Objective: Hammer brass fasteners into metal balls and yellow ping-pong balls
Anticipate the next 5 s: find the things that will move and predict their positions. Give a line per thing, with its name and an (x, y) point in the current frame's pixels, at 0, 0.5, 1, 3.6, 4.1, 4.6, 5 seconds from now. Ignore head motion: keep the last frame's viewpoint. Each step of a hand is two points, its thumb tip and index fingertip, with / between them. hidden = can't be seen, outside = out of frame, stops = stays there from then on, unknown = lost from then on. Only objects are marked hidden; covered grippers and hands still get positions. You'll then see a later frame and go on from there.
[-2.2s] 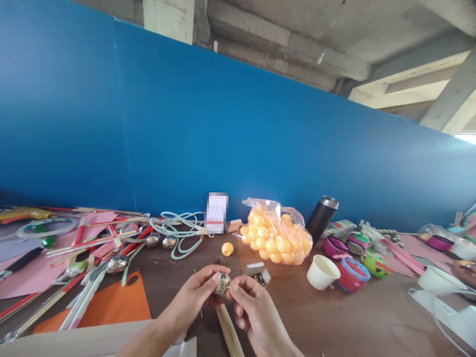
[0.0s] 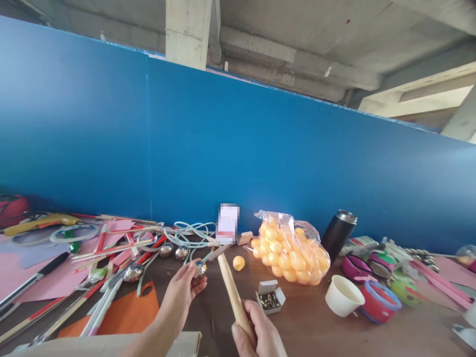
hammer with wooden handle: (234, 295) (227, 299) (228, 297) hidden (219, 318) stops

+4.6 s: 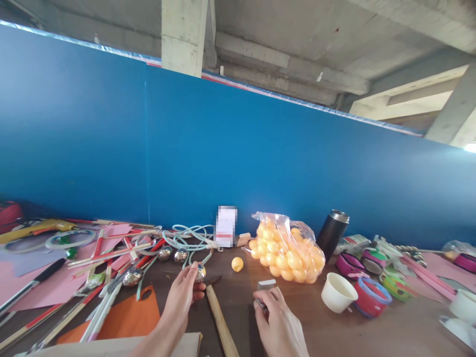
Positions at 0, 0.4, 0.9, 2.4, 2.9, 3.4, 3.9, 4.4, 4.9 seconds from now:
right hand: (261, 304)/(255, 299) (268, 299)/(262, 300) (264, 307)/(258, 304) (271, 302)/(265, 302) (270, 305)/(265, 310) stops

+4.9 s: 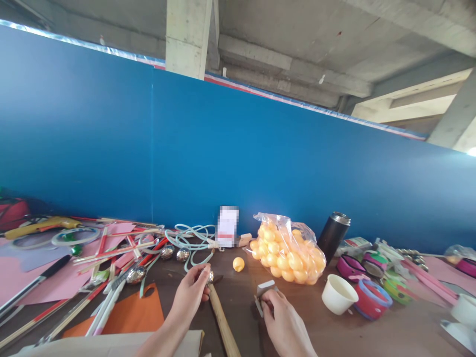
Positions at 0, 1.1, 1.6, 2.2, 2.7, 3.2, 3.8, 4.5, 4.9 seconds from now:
ping-pong ball studded with metal tacks: (208, 277) (216, 285) (209, 273) (211, 272) (214, 271) (217, 273) (220, 276) stops
left hand: (211, 266)/(211, 267) (219, 281)/(223, 279) (206, 266)/(211, 262) (205, 263)/(213, 259) (208, 263)/(217, 260) (211, 264)/(220, 263) (218, 266)/(224, 267) stops

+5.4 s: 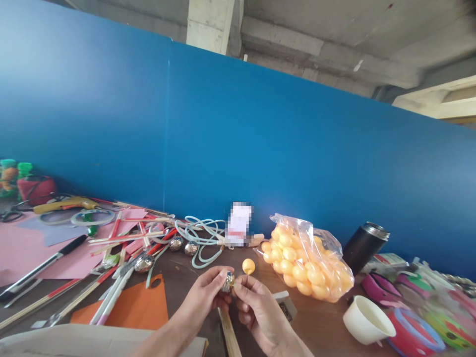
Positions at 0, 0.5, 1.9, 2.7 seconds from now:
left hand: (227, 271)/(232, 271) (229, 271)/(233, 272) (230, 273)/(233, 274) (221, 266)/(224, 265)

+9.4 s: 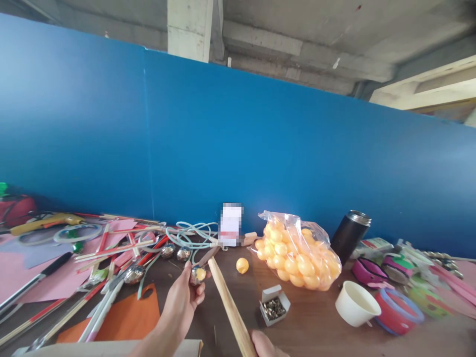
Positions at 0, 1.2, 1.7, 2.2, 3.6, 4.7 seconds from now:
ping-pong ball studded with metal tacks: (198, 276) (194, 279) (193, 277) (197, 279) (201, 279) (240, 318)
left hand: (196, 264)/(198, 269) (191, 264)/(198, 272) (191, 263)/(200, 268) (195, 265)/(203, 269) (199, 261)/(209, 268) (239, 299)/(252, 304)

